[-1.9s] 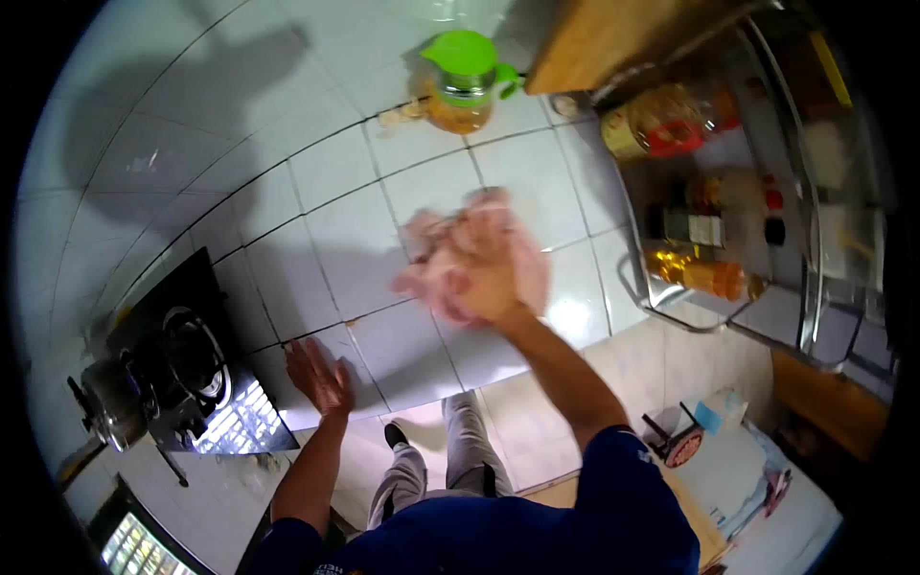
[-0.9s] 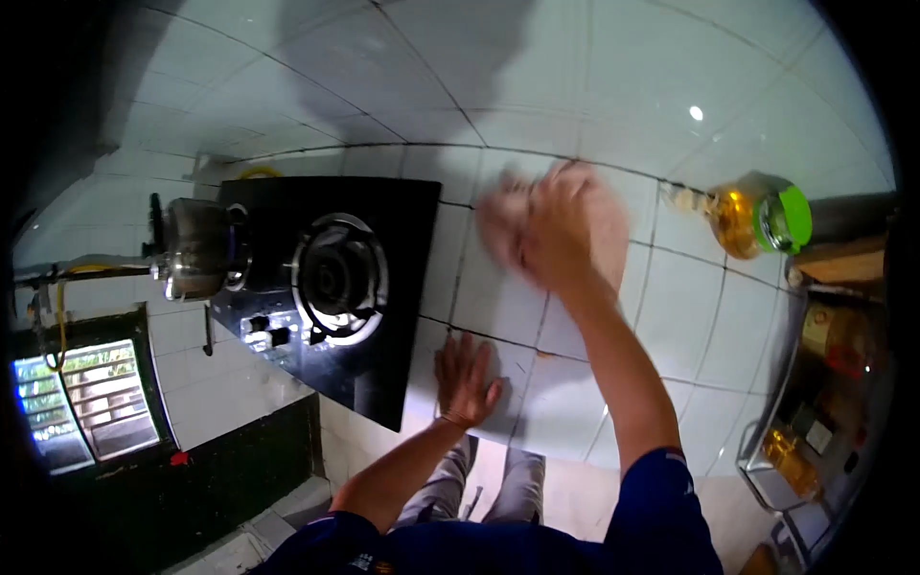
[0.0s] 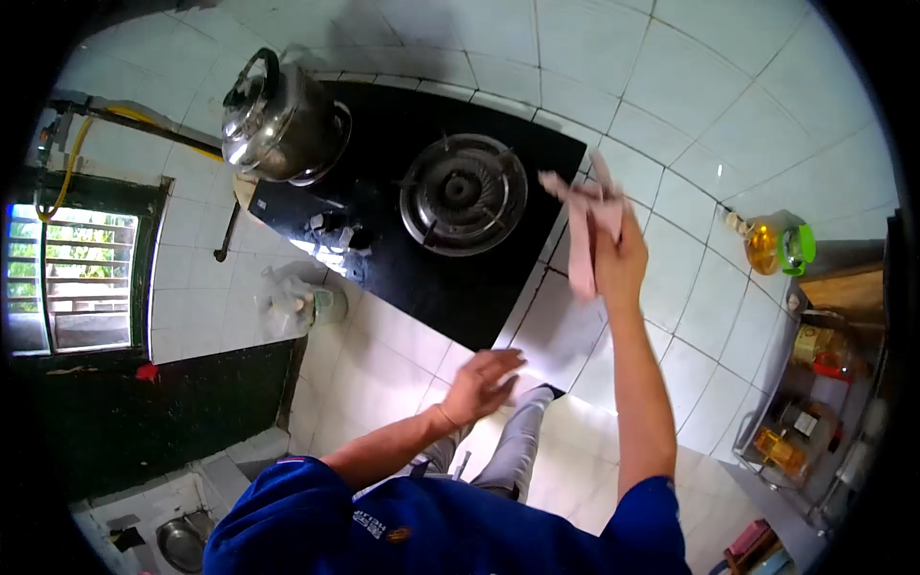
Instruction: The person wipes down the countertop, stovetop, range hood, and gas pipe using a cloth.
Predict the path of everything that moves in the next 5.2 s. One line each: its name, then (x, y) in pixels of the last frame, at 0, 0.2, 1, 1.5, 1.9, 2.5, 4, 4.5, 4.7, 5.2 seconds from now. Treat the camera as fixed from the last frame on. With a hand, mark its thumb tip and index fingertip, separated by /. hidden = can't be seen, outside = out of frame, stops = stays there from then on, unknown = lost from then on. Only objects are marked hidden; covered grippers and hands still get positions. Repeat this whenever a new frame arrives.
pink cloth: (589, 218) (545, 203) (453, 294) (451, 296) (421, 293) (402, 296) (325, 226) (360, 220) (353, 223) (343, 249)
left hand: (513, 379)/(521, 362) (457, 344)/(457, 326) (417, 339)/(403, 298) (460, 331)/(441, 292) (415, 313)/(405, 284) (390, 309)/(385, 285) (307, 230)/(302, 204) (347, 215)/(352, 203) (337, 226)/(343, 211) (320, 256)/(323, 251)
right hand: (603, 229)/(616, 195) (549, 216)/(552, 183) (414, 325)/(413, 289) (474, 326)/(466, 316) (561, 322)/(557, 316) stops

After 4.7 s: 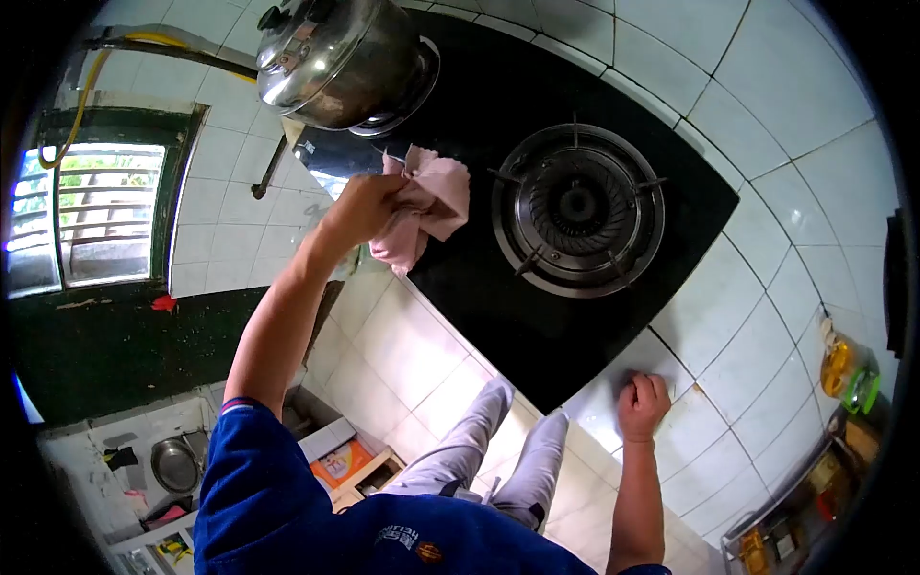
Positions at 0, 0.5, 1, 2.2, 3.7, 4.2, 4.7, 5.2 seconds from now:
pink cloth: (421, 204) (402, 233) (392, 261) (462, 185) (483, 311) (489, 305) (584, 321) (623, 314)
black pronged burner grate: (578, 207) (578, 207) (578, 207) (578, 207) (578, 207) (677, 287) (738, 351) (735, 354)
left hand: (400, 205)/(411, 185) (371, 238)/(377, 231) (365, 261)/(378, 237) (467, 170)/(495, 143) (442, 350)/(449, 315) (452, 323)/(455, 300) (559, 349)/(586, 313) (603, 356)/(634, 311)
right hand: (634, 384)/(633, 377) (634, 383)/(631, 377) (634, 387)/(633, 379) (633, 385)/(632, 382) (620, 317)/(642, 300) (670, 298)/(673, 302) (733, 410)/(727, 413) (725, 426)/(740, 420)

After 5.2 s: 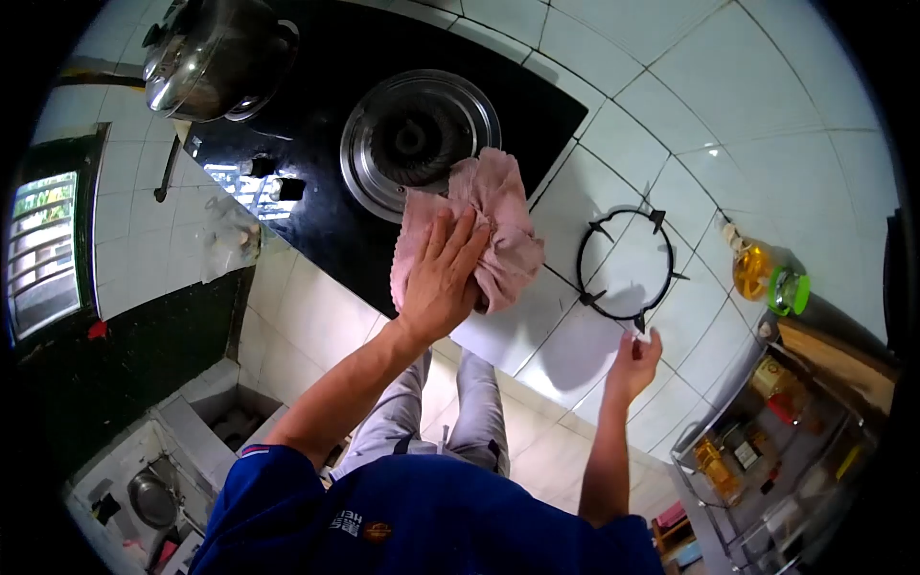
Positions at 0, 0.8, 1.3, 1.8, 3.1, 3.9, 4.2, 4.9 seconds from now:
pink cloth: (474, 233) (503, 178) (511, 136) (599, 164) (387, 70) (334, 118) (334, 118) (359, 69)
left hand: (466, 276)/(483, 228) (393, 258)/(401, 236) (392, 255)/(400, 232) (388, 259)/(400, 234) stops
right hand: (628, 336)/(646, 330) (505, 202)/(506, 168) (515, 151)/(512, 120) (626, 170)/(634, 142) (387, 90)/(368, 80) (348, 117)/(327, 122) (344, 118)/(331, 129) (344, 87)/(328, 78)

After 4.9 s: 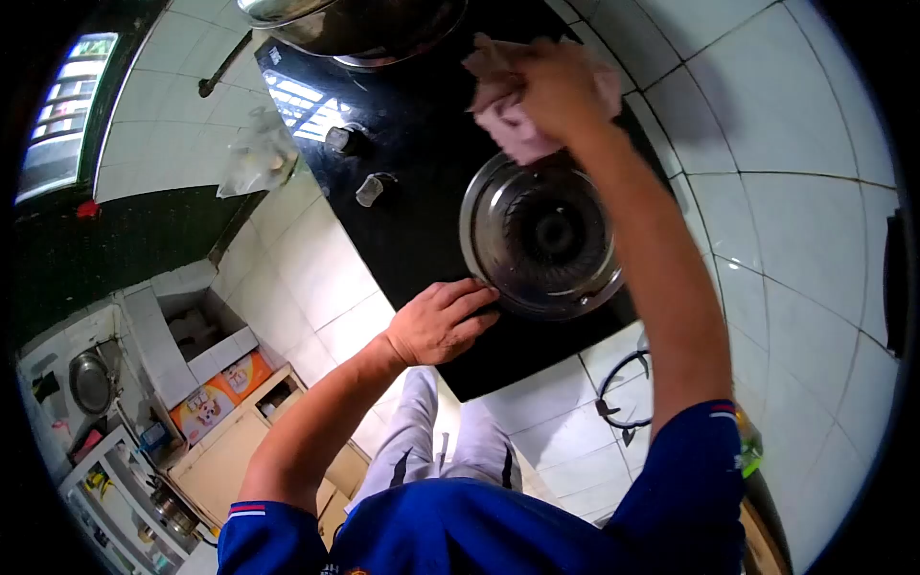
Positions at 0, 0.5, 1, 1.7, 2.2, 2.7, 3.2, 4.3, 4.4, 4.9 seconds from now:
pink cloth: (529, 98) (511, 116) (633, 211) (623, 269) (587, 185) (593, 194) (504, 321) (486, 226) (489, 222) (524, 171)
left hand: (469, 333)/(491, 316) (471, 328)/(492, 316) (473, 328)/(492, 314) (473, 326)/(493, 313) (475, 328)/(494, 312) (474, 329)/(494, 314) (473, 327)/(492, 307) (468, 249)/(492, 231) (474, 237)/(498, 218) (498, 171)/(522, 154)
right hand: (502, 106)/(487, 83) (495, 112)/(489, 83) (652, 212)/(648, 180) (639, 269)/(648, 243) (589, 171)/(572, 156) (598, 185)/(572, 169) (505, 318)/(512, 301) (568, 305)/(570, 294) stops

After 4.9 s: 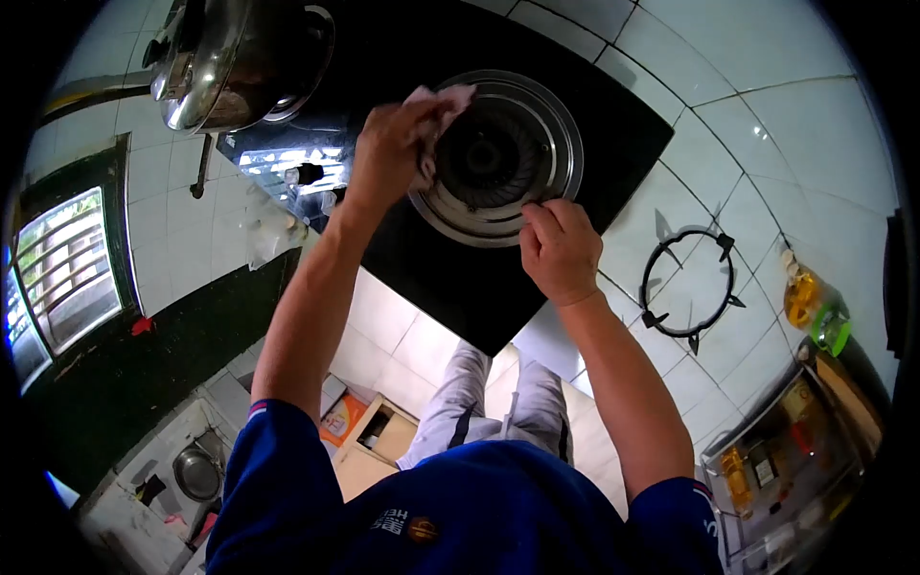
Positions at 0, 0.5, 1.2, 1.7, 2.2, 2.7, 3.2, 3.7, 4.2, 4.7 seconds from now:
pink cloth: (433, 122) (452, 100) (515, 95) (416, 175) (517, 207) (508, 244) (532, 114) (502, 101) (443, 235) (365, 243)
left hand: (410, 135)/(422, 110) (427, 113)/(452, 95) (524, 94)/(547, 94) (401, 179)/(426, 162) (545, 242)/(557, 218) (478, 282)/(482, 239) (452, 265)/(450, 243) (453, 268)/(449, 244) (436, 275)/(423, 253) (354, 300)/(341, 280)
right hand: (529, 220)/(526, 209) (528, 225)/(526, 212) (531, 225)/(526, 211) (528, 226)/(526, 211) (556, 223)/(558, 196) (516, 272)/(525, 222) (538, 95)/(511, 85) (515, 90)/(489, 80) (456, 242)/(442, 216) (363, 281)/(352, 252)

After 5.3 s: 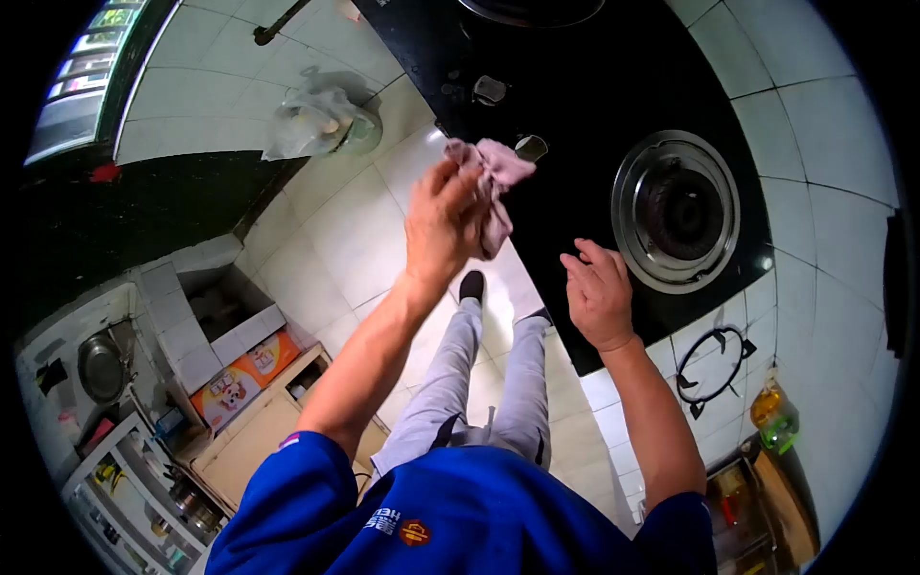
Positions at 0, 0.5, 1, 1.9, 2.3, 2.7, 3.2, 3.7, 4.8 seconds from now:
pink cloth: (486, 187) (466, 151) (461, 149) (464, 181) (445, 126) (452, 113) (478, 173) (516, 233) (608, 259)
left hand: (482, 201)/(480, 172) (468, 156)/(460, 144) (465, 138)/(447, 129) (468, 178)/(468, 158) (442, 128)/(444, 117) (461, 120)/(448, 101) (478, 166)/(479, 165) (519, 243)/(520, 232) (591, 299)/(610, 283)
right hand: (576, 269)/(569, 250) (573, 275)/(569, 261) (577, 273)/(570, 260) (572, 275)/(569, 260) (574, 274)/(570, 259) (574, 273)/(570, 260) (572, 275)/(570, 262) (574, 276)/(572, 266) (599, 336)/(615, 314)

